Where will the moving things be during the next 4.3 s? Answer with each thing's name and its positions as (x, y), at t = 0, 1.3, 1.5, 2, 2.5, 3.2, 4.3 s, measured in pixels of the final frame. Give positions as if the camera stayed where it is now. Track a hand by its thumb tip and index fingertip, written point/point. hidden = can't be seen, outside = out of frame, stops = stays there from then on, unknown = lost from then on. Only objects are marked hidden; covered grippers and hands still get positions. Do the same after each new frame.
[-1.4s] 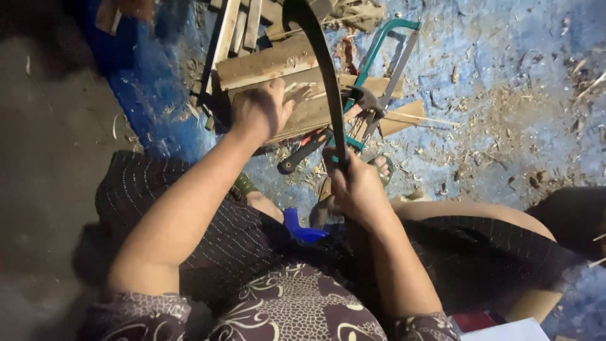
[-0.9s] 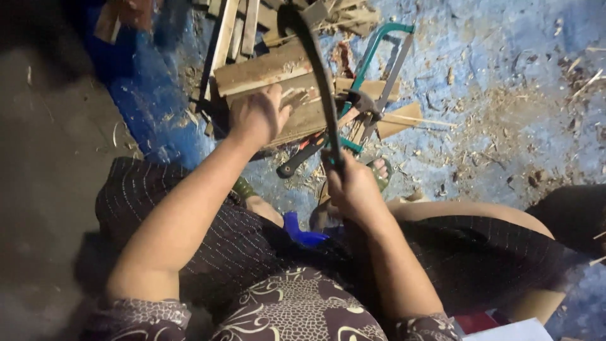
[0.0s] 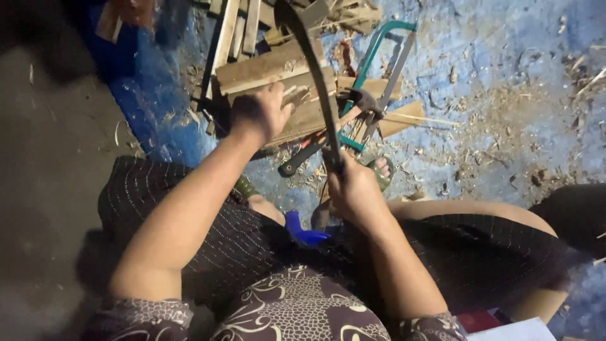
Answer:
curved hooked machete: (325, 102) (316, 112) (316, 109) (323, 104) (327, 105) (326, 110) (318, 107)
left hand: (291, 104)/(279, 93) (285, 112)/(278, 98) (279, 112)/(271, 102) (285, 107)/(275, 97) (283, 108)/(277, 96) (279, 104)/(276, 87) (279, 104)/(272, 91)

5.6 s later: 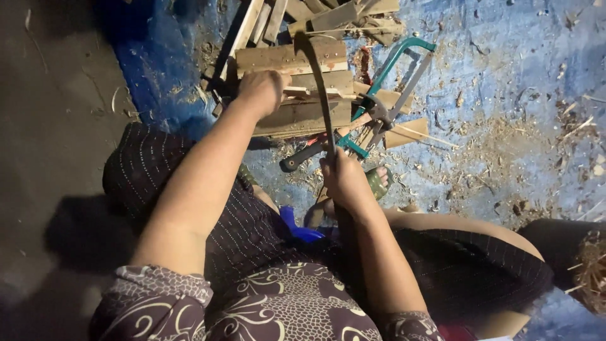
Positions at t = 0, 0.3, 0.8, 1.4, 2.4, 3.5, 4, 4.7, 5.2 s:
curved hooked machete: (326, 109) (317, 110) (316, 109) (324, 105) (313, 115) (327, 101) (334, 104) (330, 105) (341, 107)
flat wood piece with reddish patch: (292, 92) (295, 88) (291, 91) (291, 95) (293, 93) (290, 94) (302, 101) (300, 132) (310, 127)
left hand: (289, 95)/(276, 91) (283, 94)/(275, 94) (272, 91)/(273, 88) (270, 92)/(274, 91) (272, 95)/(277, 97) (276, 102)/(274, 101) (297, 96)/(287, 93) (296, 136)/(285, 125) (303, 120)/(292, 116)
right hand: (323, 162)/(326, 157) (318, 162)/(321, 154) (318, 163)/(321, 158) (320, 162)/(322, 155) (314, 163)/(317, 158) (324, 161)/(326, 155) (327, 164)/(327, 152) (326, 161)/(330, 152) (332, 159)/(335, 145)

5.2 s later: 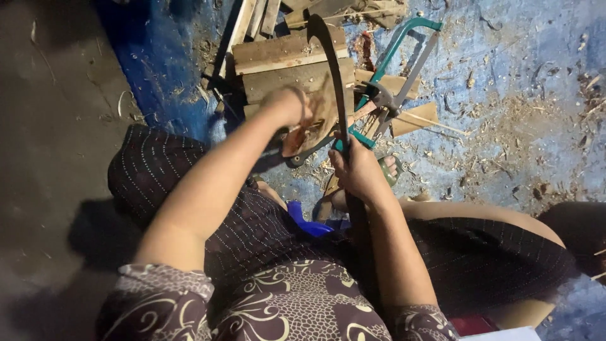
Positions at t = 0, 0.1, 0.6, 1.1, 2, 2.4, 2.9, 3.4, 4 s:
curved hooked machete: (340, 99) (339, 99) (335, 105) (336, 109) (350, 96) (317, 104) (310, 97) (309, 104) (313, 104)
flat wood piece with reddish patch: (311, 121) (306, 104) (305, 102) (312, 126) (315, 148) (307, 79) (306, 79) (308, 79) (309, 85)
left hand: (303, 114)/(292, 111) (294, 99)/(286, 101) (301, 96)/(293, 82) (288, 128)/(279, 106) (308, 141)/(302, 142) (298, 97)/(289, 92) (287, 108)/(279, 109) (291, 110)/(282, 110) (291, 117)/(282, 105)
right hand: (333, 154)/(336, 138) (332, 155)/(338, 145) (331, 153)/(337, 147) (330, 153)/(335, 148) (333, 155)/(340, 139) (318, 154)/(325, 143) (319, 154)/(322, 140) (320, 155)/(323, 144) (324, 155)/(328, 142)

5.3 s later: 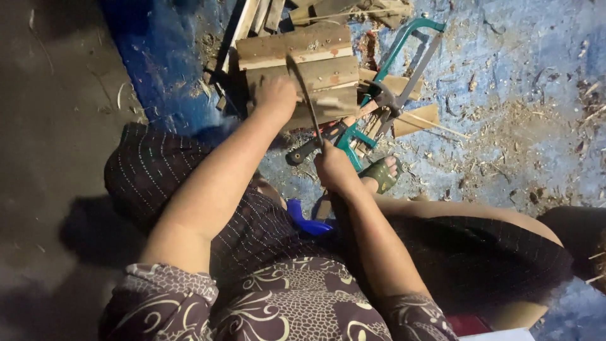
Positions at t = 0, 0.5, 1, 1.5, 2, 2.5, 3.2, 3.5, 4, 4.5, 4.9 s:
curved hooked machete: (312, 111) (311, 116) (310, 115) (314, 103) (322, 99) (315, 102) (320, 97) (312, 105) (320, 103) (321, 95) (319, 102)
left hand: (284, 89)/(286, 88) (285, 92)/(286, 96) (282, 96)/(280, 105) (279, 92)/(280, 98) (283, 86)/(281, 96) (285, 86)/(283, 95) (284, 94)/(276, 96) (285, 91)/(285, 97) stops
right hand: (318, 159)/(319, 149) (320, 160)/(317, 155) (316, 162)/(317, 158) (319, 160)/(320, 156) (322, 158)/(323, 155) (320, 158)/(321, 156) (322, 160)/(326, 159) (318, 159)/(321, 157) (326, 159)/(330, 156) stops

